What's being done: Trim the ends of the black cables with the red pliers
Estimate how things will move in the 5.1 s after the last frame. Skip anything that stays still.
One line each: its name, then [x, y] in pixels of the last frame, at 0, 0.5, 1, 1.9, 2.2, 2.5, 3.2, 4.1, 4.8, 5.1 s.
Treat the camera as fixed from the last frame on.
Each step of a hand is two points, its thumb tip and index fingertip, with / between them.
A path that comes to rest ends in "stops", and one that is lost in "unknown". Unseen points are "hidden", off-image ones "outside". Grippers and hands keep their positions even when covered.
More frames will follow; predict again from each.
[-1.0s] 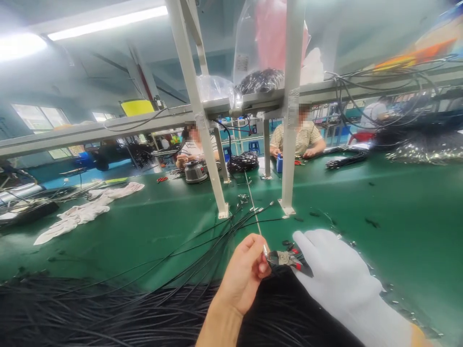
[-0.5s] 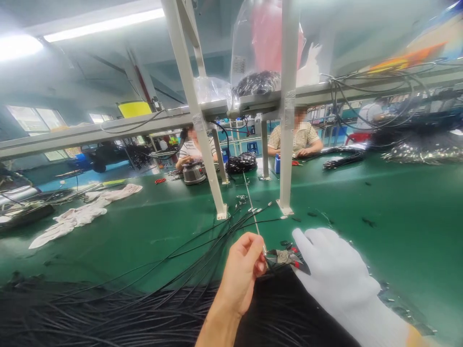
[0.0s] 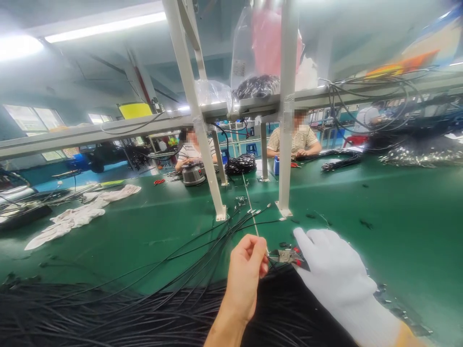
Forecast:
red-handled pliers: [289, 255] [289, 255] [295, 250] [328, 225] [371, 216] [381, 222] [378, 215] [376, 213] [384, 209] [343, 212]
black cable: [266, 255] [267, 254] [269, 253] [237, 206] hidden hidden hidden hidden hidden hidden
black cable: hidden hidden hidden hidden hidden hidden [223, 283] [227, 264] [242, 229] [241, 224]
left hand: [271, 235]/[265, 252] [271, 236]/[265, 255] [272, 238]/[265, 256] [236, 190]/[238, 191] [245, 187]/[242, 168] [242, 242]/[242, 247] [215, 288]/[218, 292] [225, 261]/[216, 275] [237, 225]/[235, 231] [238, 220]/[237, 226]
right hand: [299, 252]/[297, 232] [300, 248]/[298, 240] [296, 249]/[300, 253] [320, 224]/[323, 226] [356, 210]/[357, 226] [362, 218]/[376, 226] [367, 217]/[366, 233] [367, 215]/[364, 231] [369, 210]/[363, 225] [323, 223]/[335, 251]

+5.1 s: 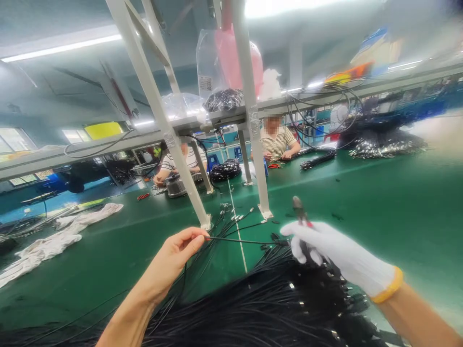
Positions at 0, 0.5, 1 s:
red-handled pliers: [302, 215] [291, 226] [306, 214]
black cable: [212, 238] [217, 226] [211, 228]
left hand: [207, 235]/[209, 240] [265, 250]/[260, 252] [247, 245]/[247, 246]
right hand: [286, 227]/[298, 253] [280, 246]/[287, 261] [299, 221]/[309, 225]

